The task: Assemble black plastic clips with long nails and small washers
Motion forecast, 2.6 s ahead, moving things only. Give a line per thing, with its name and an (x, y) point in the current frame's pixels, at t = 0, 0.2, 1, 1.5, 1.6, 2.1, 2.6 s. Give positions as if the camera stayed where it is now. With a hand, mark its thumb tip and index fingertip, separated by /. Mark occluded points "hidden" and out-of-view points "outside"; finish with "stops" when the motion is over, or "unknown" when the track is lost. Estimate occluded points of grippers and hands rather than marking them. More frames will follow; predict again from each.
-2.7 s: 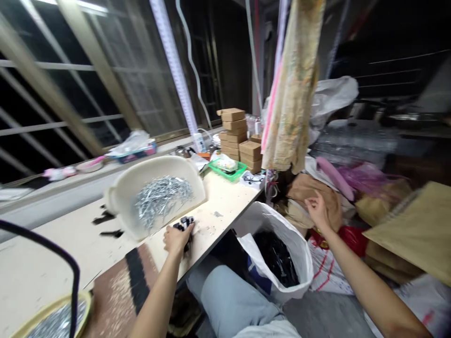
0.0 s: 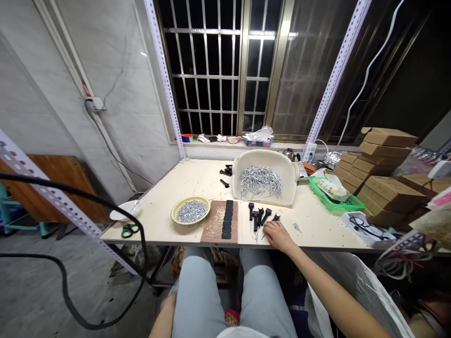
long silver nail: hidden hidden (239, 213) (220, 210) (221, 210) (227, 215) (234, 211)
small metal washer: hidden hidden hidden (215, 209) (216, 210) (223, 214) hidden
right hand: (269, 234)/(264, 233) (270, 235)/(266, 236) (241, 213)/(241, 218) (222, 211)/(223, 214) (224, 211)/(225, 214) (230, 214)/(232, 218) (234, 210)/(236, 212)

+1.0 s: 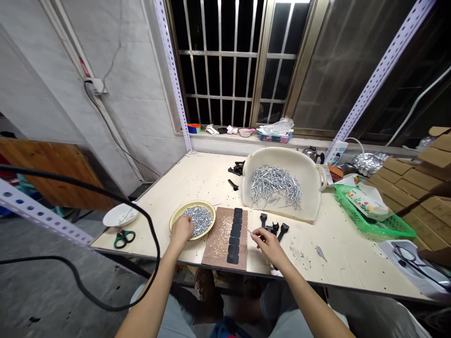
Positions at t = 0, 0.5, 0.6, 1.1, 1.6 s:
long silver nail: (252, 233) (228, 230) (229, 230) (236, 239) (244, 229)
small metal washer: hidden (221, 227) (223, 228) (232, 237) hidden
left hand: (192, 220)/(192, 224) (222, 228)/(217, 226) (223, 229)/(217, 223) (231, 238)/(223, 224) (236, 241)/(229, 222)
right hand: (254, 234)/(253, 239) (230, 231)/(231, 234) (233, 232)/(233, 235) (241, 240)/(243, 244) (245, 228)/(247, 231)

